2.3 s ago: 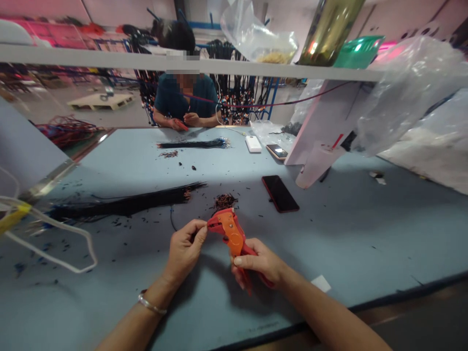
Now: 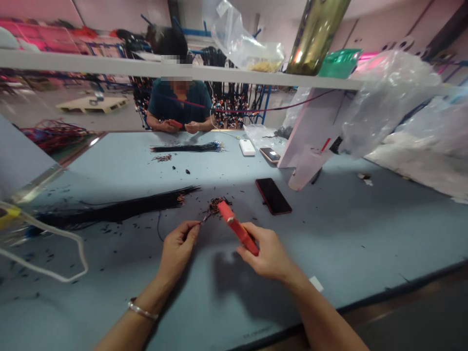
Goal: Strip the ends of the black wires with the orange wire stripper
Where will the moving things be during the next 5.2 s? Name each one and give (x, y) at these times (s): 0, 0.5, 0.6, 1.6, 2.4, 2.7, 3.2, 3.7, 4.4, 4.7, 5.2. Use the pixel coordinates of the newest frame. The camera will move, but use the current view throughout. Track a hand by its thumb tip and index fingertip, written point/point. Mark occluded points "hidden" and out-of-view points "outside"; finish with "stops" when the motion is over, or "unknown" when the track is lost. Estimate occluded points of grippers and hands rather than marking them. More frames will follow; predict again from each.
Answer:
orange and red wire stripper: (238, 229) (216, 251) (216, 250) (218, 246) (218, 244) (218, 243) (218, 238) (254, 206) (262, 251) (246, 223) (259, 236)
single thin black wire: (159, 230) (174, 229) (175, 229) (182, 228) (181, 226) (182, 224) (181, 222) (169, 222) stops
left hand: (209, 224)/(211, 225) (221, 241)/(219, 231) (223, 241)/(221, 231) (230, 241)/(229, 238) (226, 246)/(227, 241) (221, 246)/(228, 241) (225, 237)/(226, 236) (209, 222)/(208, 223) stops
right hand: (248, 245)/(245, 232) (240, 252)/(234, 231) (238, 251)/(234, 231) (241, 247)/(237, 235) (242, 247)/(242, 244) (242, 247)/(242, 245) (241, 245)/(241, 244) (258, 223)/(257, 220) (291, 255)/(283, 244) (271, 231)/(268, 220) (288, 242)/(280, 229)

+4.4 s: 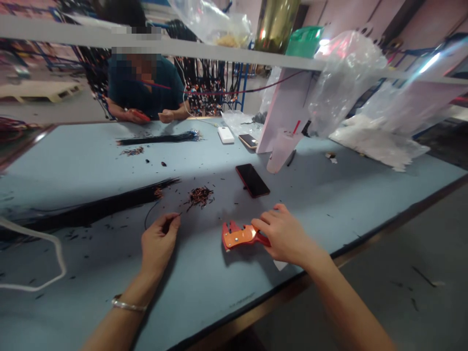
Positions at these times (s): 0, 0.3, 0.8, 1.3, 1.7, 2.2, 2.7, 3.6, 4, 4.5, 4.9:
orange and red wire stripper: (245, 235) (229, 212) (242, 222) (234, 200) (237, 207) (216, 214) (235, 197) (227, 162) (225, 164) (223, 164) (218, 165)
single thin black wire: (145, 223) (146, 222) (144, 222) (146, 222) (145, 222) (146, 225) (150, 224) (163, 238) stops
left hand: (190, 216)/(189, 216) (190, 216)/(191, 215) (187, 215)/(191, 216) (186, 214)/(189, 214) (187, 213)/(191, 212) (190, 216)/(193, 218) (196, 220)/(200, 218) outside/(409, 339) (352, 331)/(324, 299) (322, 300)/(315, 295) (366, 334)/(343, 298)
right hand: (271, 235)/(264, 225) (253, 216)/(249, 207) (269, 223)/(261, 213) (256, 205)/(254, 195) (261, 212)/(257, 204) (225, 231)/(215, 223) (235, 220)/(230, 198) (228, 172)/(229, 165) (225, 172)/(225, 167) (222, 174)/(223, 169) (220, 177)/(219, 171)

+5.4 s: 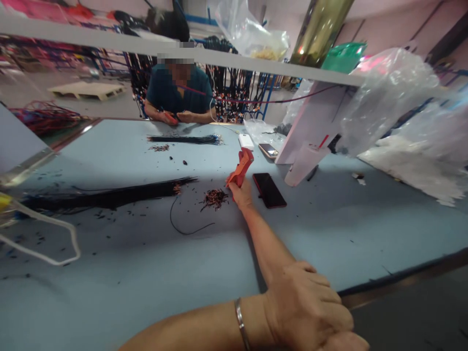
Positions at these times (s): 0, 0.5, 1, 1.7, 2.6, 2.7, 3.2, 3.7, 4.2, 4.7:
orange and red wire stripper: (241, 169) (245, 171) (244, 170) (243, 171) (230, 224) (233, 221) (225, 234) (223, 239) stops
single thin black wire: (178, 230) (178, 230) (171, 211) (179, 224) (151, 222) (153, 221) (157, 222) (160, 222) (162, 223) (165, 222)
left hand: (366, 347)/(335, 327) (253, 254)/(268, 247) (212, 224)/(214, 226) (216, 234)/(225, 234) (200, 217)/(204, 216) (199, 216)/(203, 216) (200, 219)/(204, 219) (204, 223)/(208, 226) stops
right hand: (239, 180)/(237, 176) (240, 179)/(238, 176) (240, 180)/(238, 176) (239, 179)/(239, 174) (247, 241)/(228, 227) (250, 242)/(229, 224) (241, 259)/(222, 237) (239, 258)/(221, 246) (237, 259)/(221, 248) (233, 265)/(225, 256)

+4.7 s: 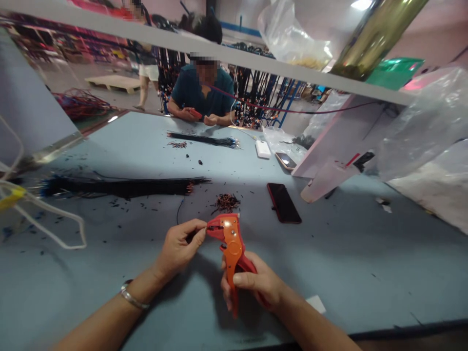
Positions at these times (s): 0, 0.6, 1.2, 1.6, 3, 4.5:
orange and red wire stripper: (234, 249) (233, 249) (233, 249) (232, 249) (266, 218) (226, 245)
left hand: (216, 227)/(221, 231) (216, 226)/(220, 230) (216, 226)/(222, 230) (216, 226)/(222, 230) (214, 219)/(215, 218) (218, 222)/(217, 225)
right hand: (242, 277)/(232, 264) (236, 278)/(233, 266) (234, 275)/(234, 266) (232, 275)/(235, 269) (264, 239)/(260, 224) (252, 250)/(247, 229)

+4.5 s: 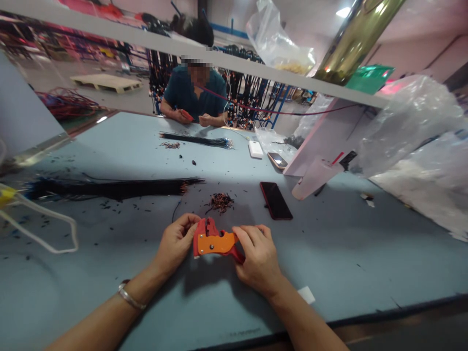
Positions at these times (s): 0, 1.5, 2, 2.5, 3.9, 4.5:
orange and red wire stripper: (221, 244) (224, 237) (229, 229) (220, 235) (218, 228) (235, 212)
single thin black wire: (173, 216) (185, 216) (179, 217) (183, 217) (192, 211) (178, 211)
left hand: (213, 221)/(212, 224) (219, 225)/(218, 231) (219, 224)/(216, 231) (224, 226)/(221, 230) (225, 225)/(220, 231) (216, 218)/(215, 221)
right hand: (247, 247)/(241, 227) (233, 262)/(229, 245) (235, 252)/(229, 242) (234, 252)/(228, 234) (235, 242)/(237, 235) (240, 231)/(239, 226)

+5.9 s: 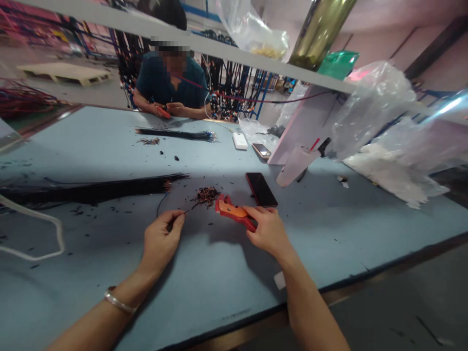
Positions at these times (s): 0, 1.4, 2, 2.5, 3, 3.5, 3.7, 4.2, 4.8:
orange and red wire stripper: (238, 214) (219, 234) (220, 235) (220, 234) (220, 234) (219, 236) (219, 236) (220, 230) (227, 223)
single thin black wire: (158, 211) (166, 213) (172, 212) (172, 212) (173, 212) (182, 212) stops
left hand: (195, 213)/(196, 213) (199, 218)/(205, 218) (200, 220)/(205, 219) (201, 220)/(206, 222) (201, 219)/(206, 222) (200, 222)/(205, 225) (200, 222)/(206, 226) (201, 219)/(204, 223) (195, 216)/(198, 217)
right hand: (258, 226)/(249, 208) (237, 259)/(220, 247) (235, 253)/(223, 254) (232, 253)/(225, 254) (229, 255)/(226, 254) (226, 256)/(226, 257) (224, 256)/(227, 258) (225, 248)/(229, 252) (237, 241)/(226, 237)

